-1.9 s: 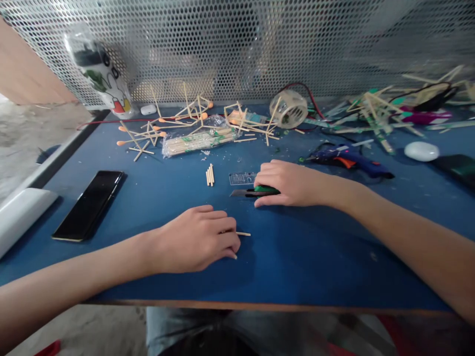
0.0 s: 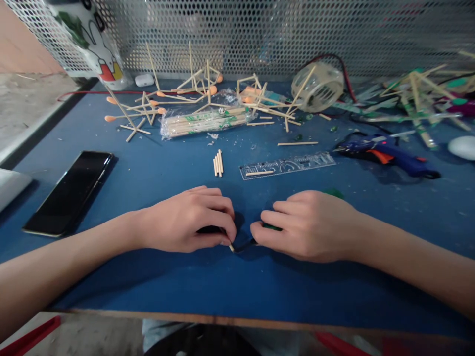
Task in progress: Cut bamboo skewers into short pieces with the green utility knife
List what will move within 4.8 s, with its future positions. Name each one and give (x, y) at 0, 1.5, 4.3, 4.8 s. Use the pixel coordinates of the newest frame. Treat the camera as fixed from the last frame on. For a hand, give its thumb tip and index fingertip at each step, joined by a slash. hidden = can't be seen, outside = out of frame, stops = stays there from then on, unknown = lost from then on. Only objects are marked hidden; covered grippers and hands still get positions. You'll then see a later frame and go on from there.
green utility knife: (286, 223) (303, 231) (330, 261) (310, 232)
right hand: (266, 227)/(262, 229) (284, 237)/(265, 241) (291, 252)/(273, 251) (286, 240)/(272, 243)

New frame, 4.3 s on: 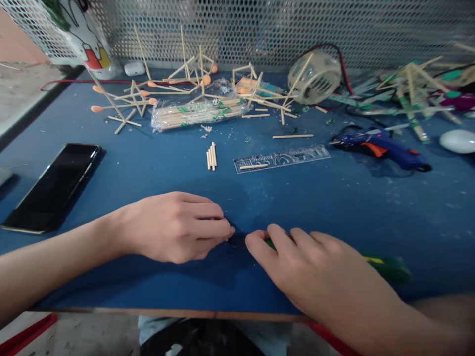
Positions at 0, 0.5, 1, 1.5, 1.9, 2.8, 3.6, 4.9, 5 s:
green utility knife: (323, 254) (303, 226) (287, 212) (286, 213) (286, 213) (297, 206) (293, 216) (281, 156) (280, 151)
short bamboo skewer piece: hidden (228, 236) (224, 230) (224, 231) (225, 231) (223, 234) (224, 235) (155, 255) (162, 248)
right hand: (284, 246)/(265, 246) (279, 234)/(265, 237) (264, 218)/(262, 225) (262, 219)/(258, 224) (263, 218)/(258, 223) (269, 219)/(267, 224) (263, 224)/(256, 227) unknown

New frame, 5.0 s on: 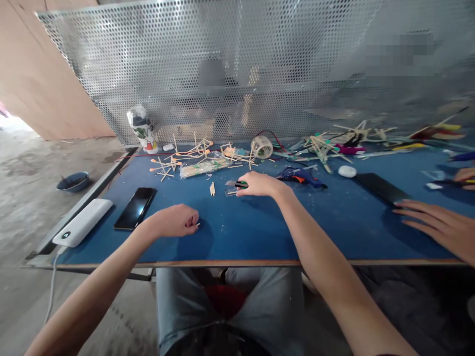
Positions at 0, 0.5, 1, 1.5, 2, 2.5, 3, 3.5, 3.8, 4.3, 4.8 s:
short bamboo skewer piece: (196, 225) (203, 194) (209, 192) hidden hidden hidden hidden hidden hidden hidden hidden
left hand: (197, 229)/(192, 225) (205, 194)/(206, 191) (209, 196)/(208, 189) (213, 197)/(210, 188) (212, 193)/(212, 187) (215, 192)/(213, 186) (217, 190)/(215, 178) (220, 194)/(217, 179) (221, 193)/(219, 176) stops
right hand: (239, 184)/(239, 183) (237, 198)/(239, 196) (236, 201)/(238, 198) (236, 201)/(238, 199) (235, 202)/(237, 199) (233, 198)/(234, 195) (217, 183)/(221, 186) (215, 187)/(220, 189) stops

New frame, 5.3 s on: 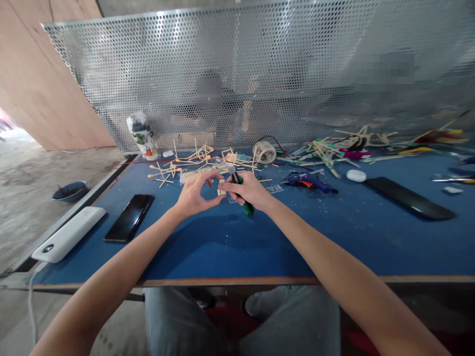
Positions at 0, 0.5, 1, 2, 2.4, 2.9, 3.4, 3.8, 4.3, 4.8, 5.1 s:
green utility knife: (240, 189) (246, 178) (245, 182) (239, 187) (241, 179) (237, 183) (237, 193) (242, 217) (244, 223) (247, 223) (248, 222)
short bamboo skewer piece: (238, 199) (238, 199) (238, 199) (234, 195) (231, 185) (225, 188) (212, 229) (213, 228) (217, 232) stops
left hand: (223, 195)/(220, 171) (217, 191)/(215, 169) (217, 201)/(220, 182) (216, 191)/(217, 185) (226, 196)/(228, 190) (224, 191)/(224, 186) (213, 233)/(215, 234) (215, 233)/(218, 233) (218, 235)/(220, 237) stops
right hand: (219, 186)/(230, 194) (227, 176)/(232, 182) (238, 188)/(241, 184) (232, 194)/(234, 191) (228, 187)/(229, 181) (226, 189)/(229, 189) (222, 196)/(227, 199) (235, 221)/(238, 220) (236, 226)/(240, 225) (232, 235)/(241, 233) (232, 235)/(241, 234)

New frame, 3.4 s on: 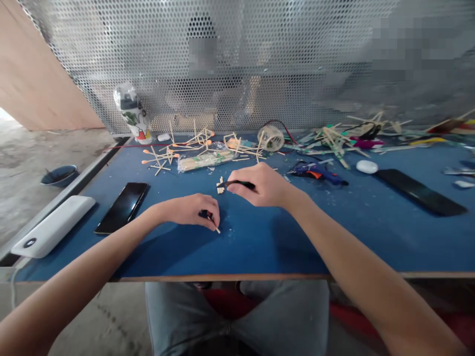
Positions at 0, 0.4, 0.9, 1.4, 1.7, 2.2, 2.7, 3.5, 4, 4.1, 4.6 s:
green utility knife: (246, 185) (248, 211) (249, 217) (253, 217) (254, 216) (254, 217) (254, 216) (255, 217) (256, 218) (256, 218) (264, 224)
short bamboo skewer piece: (215, 226) (216, 226) (220, 231) stops
right hand: (229, 189)/(233, 192) (240, 215)/(243, 214) (241, 220)/(244, 219) (237, 230)/(245, 227) (236, 230)/(245, 228) (237, 230)/(244, 228) (238, 230)/(245, 229) (239, 229)/(245, 227) (239, 227)/(245, 230) (240, 227)/(245, 230) (252, 229)/(245, 233)

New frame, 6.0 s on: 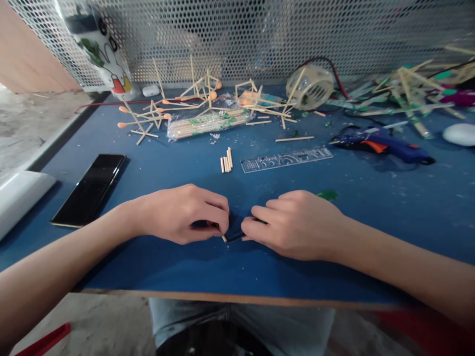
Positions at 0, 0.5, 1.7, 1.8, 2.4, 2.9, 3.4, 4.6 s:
green utility knife: (282, 218) (282, 218) (293, 206) (285, 207) (282, 210) (287, 210) (279, 162) (293, 208)
short bamboo skewer piece: (222, 235) (222, 235) (219, 236) (220, 237) (226, 233) (227, 234) (225, 234) (236, 225)
clear plastic ruler: (287, 160) (287, 160) (287, 160) (287, 160) (287, 160) (287, 160) (283, 160) (273, 230)
left hand: (221, 230)/(223, 240) (221, 231)/(222, 240) (218, 233)/(221, 243) (219, 232)/(222, 242) (222, 230)/(214, 236) (225, 233)/(210, 238) (222, 229)/(223, 233) (230, 216)/(236, 217)
right hand: (255, 225)/(261, 230) (254, 224)/(261, 231) (258, 226)/(272, 223) (255, 229)/(270, 222) (250, 229)/(263, 224) (257, 224)/(266, 225) (264, 173)/(260, 150) (267, 203)/(264, 195)

